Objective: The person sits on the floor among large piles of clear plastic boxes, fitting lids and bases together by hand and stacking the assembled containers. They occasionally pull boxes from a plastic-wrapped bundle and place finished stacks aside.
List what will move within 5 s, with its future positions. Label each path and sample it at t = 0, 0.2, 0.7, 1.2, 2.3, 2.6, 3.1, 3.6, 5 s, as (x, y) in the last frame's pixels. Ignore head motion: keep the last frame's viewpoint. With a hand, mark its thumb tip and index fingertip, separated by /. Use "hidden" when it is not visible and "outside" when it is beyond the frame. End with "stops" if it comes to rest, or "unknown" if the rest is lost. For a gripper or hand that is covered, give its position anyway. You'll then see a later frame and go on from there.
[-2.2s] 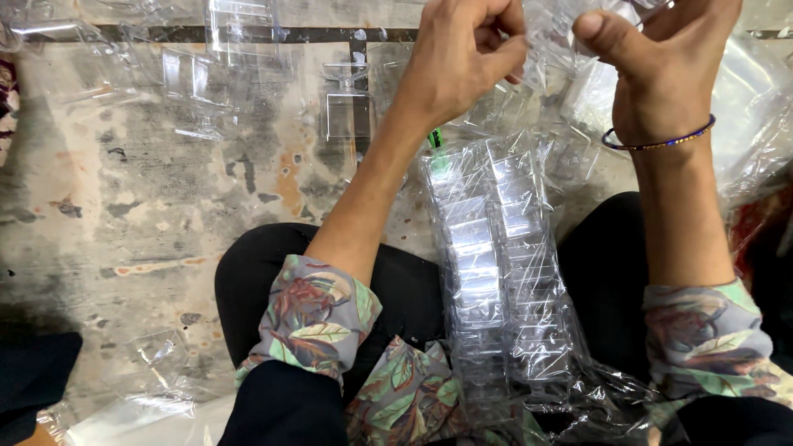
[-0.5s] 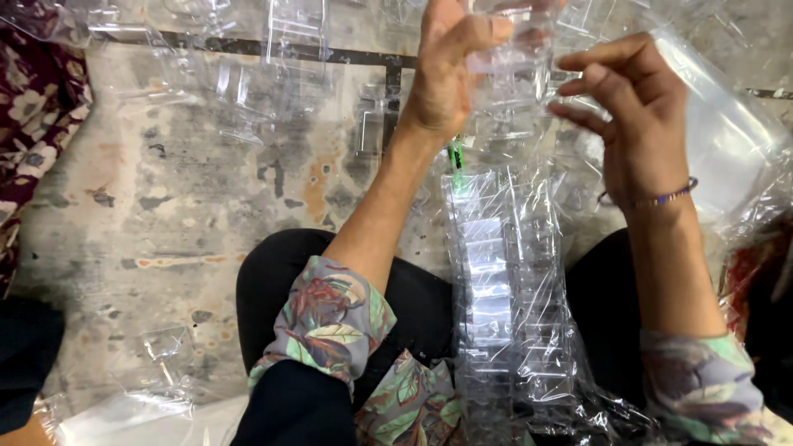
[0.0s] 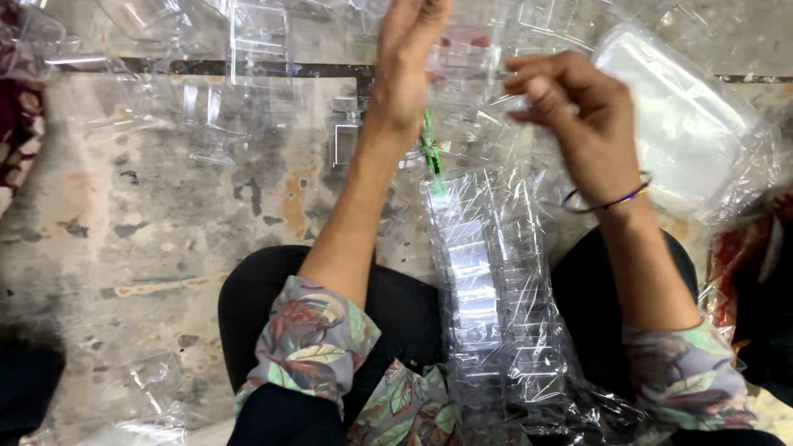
stack of clear plastic containers: (465, 68) (447, 53) (438, 75) (447, 112) (489, 157) (495, 165) (503, 163) (503, 168) (536, 137)
clear plastic container piece: hidden hidden (514, 32) (595, 45) (604, 140) (620, 146) (632, 142) (636, 152) (631, 97)
left hand: outside outside (429, 0)/(460, 11) (469, 15)/(507, 15) (536, 139)/(538, 111) (532, 154)/(536, 129) (538, 158)/(543, 114) (534, 170)/(532, 134) (536, 150)/(553, 79)
right hand: (534, 90)/(531, 77) (619, 23)/(620, 5) (508, 49)/outside (637, 43)/(601, 16) (614, 100)/(597, 92) (624, 81)/(603, 93) (629, 74)/(615, 91) (619, 87)/(611, 102) (723, 21)/(635, 9)

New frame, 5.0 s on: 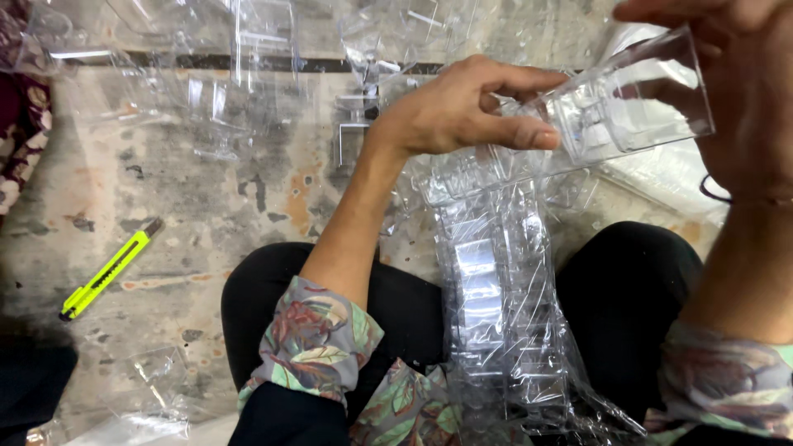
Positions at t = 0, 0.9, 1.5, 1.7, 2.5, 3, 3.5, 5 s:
stack of clear plastic containers: (545, 136) (501, 124) (512, 84) (521, 69) (524, 72) (526, 74) (555, 101) (528, 110)
clear plastic container piece: (644, 97) (736, 40) (621, 20) hidden hidden hidden hidden hidden
left hand: (545, 151)/(564, 77) (527, 119)/(546, 36) (502, 76)/(552, 18) (513, 59)/outside (504, 50)/outside (494, 63)/(548, 17) (566, 125)/(562, 32) (573, 93)/(558, 68)
right hand: (745, 19)/(652, 5) outside (643, 38)/(642, 12) (593, 95)/(626, 65) (657, 26)/(649, 24) (641, 66)/(609, 14) (747, 24)/outside (652, 81)/outside

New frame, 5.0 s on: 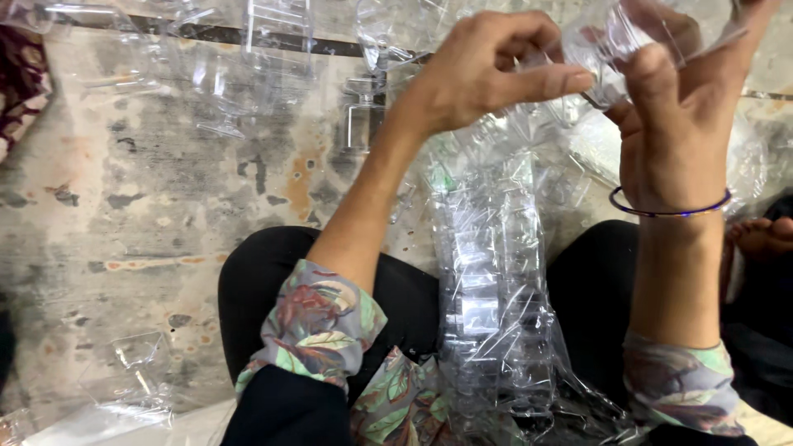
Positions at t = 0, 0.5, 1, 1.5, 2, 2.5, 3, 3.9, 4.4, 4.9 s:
stack of clear plastic containers: (533, 105) (470, 51) (492, 48) (477, 29) (499, 36) (454, 50) (434, 38) (454, 73) (521, 114) (515, 80)
clear plastic container piece: hidden hidden (612, 66) (567, 74) (678, 15) (626, 16) outside (667, 41) (636, 42) hidden
left hand: (580, 90)/(562, 66) outside outside outside outside/(529, 9) outside outside outside/(504, 14) (511, 66)/(518, 89) (475, 25)/(490, 64)
right hand: (654, 83)/outside (530, 122)/(561, 39) (606, 77)/(626, 64) (583, 102)/(606, 46) (760, 22)/(724, 6) (725, 76)/(675, 10) (569, 17)/outside (669, 59)/outside (603, 80)/outside (603, 92)/(610, 73)

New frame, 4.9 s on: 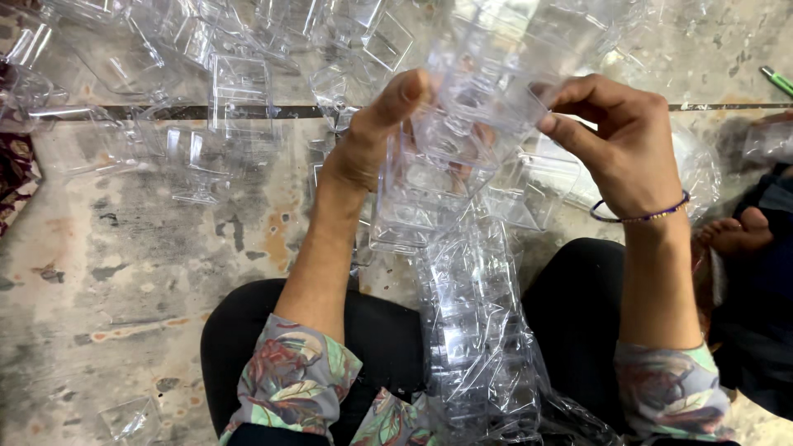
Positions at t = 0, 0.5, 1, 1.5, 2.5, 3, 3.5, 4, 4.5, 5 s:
stack of clear plastic containers: (465, 124) (475, 134) (423, 116) (472, 130) (474, 127) (472, 129) (470, 139) (474, 131) (469, 134) (498, 147)
left hand: (416, 86)/(442, 111) (427, 93)/(460, 107) (361, 65)/(462, 98) (431, 118)/(491, 97) (416, 85)/(454, 66) (420, 87)/(455, 71) (422, 89)/(456, 67) (425, 93)/(462, 78) (427, 80)/(455, 49) (461, 110)/(481, 118)
right hand: (546, 126)/(549, 109) (529, 105)/(546, 108) (565, 130)/(566, 95) (582, 84)/(573, 63) (546, 130)/(574, 98) (547, 136)/(579, 69) (534, 140)/(553, 74) (559, 131)/(595, 72) (640, 96)/(643, 81) (545, 152)/(547, 81)

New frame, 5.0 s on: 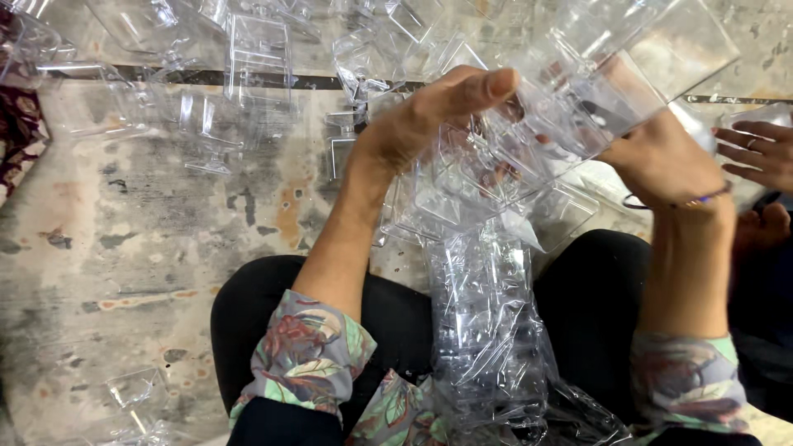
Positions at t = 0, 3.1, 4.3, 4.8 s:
stack of clear plastic containers: (520, 130) (418, 79) hidden (417, 86)
clear plastic container piece: hidden hidden (511, 125) (702, 64)
left hand: (489, 87)/(503, 99) outside/(416, 2) unknown
right hand: (569, 138)/(576, 63) (599, 118)/(656, 49) (535, 129)/(527, 135) (695, 119)/(731, 42)

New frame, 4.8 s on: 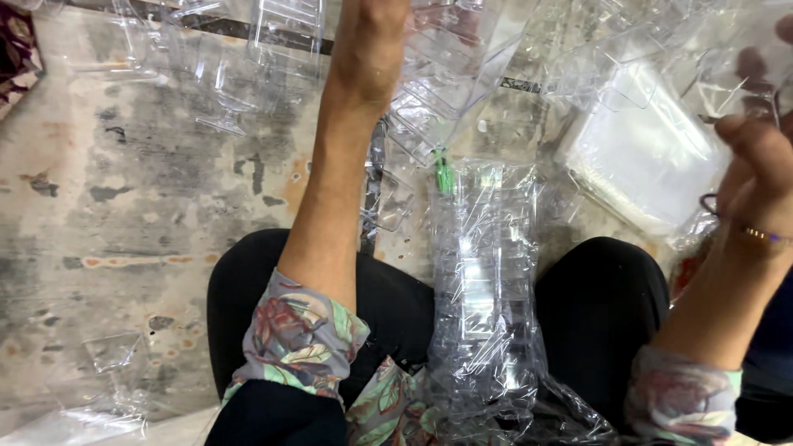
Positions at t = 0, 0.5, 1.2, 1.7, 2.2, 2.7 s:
stack of clear plastic containers: (446, 68) (519, 99) (638, 148) (613, 291) (625, 294) (626, 286)
clear plastic container piece: (731, 84) (611, 77) outside hidden hidden hidden
right hand: (714, 139)/(766, 64) (594, 125)/(685, 28) (776, 198)/outside (636, 437)/outside (551, 372)/(621, 302) (583, 384)/(666, 331)

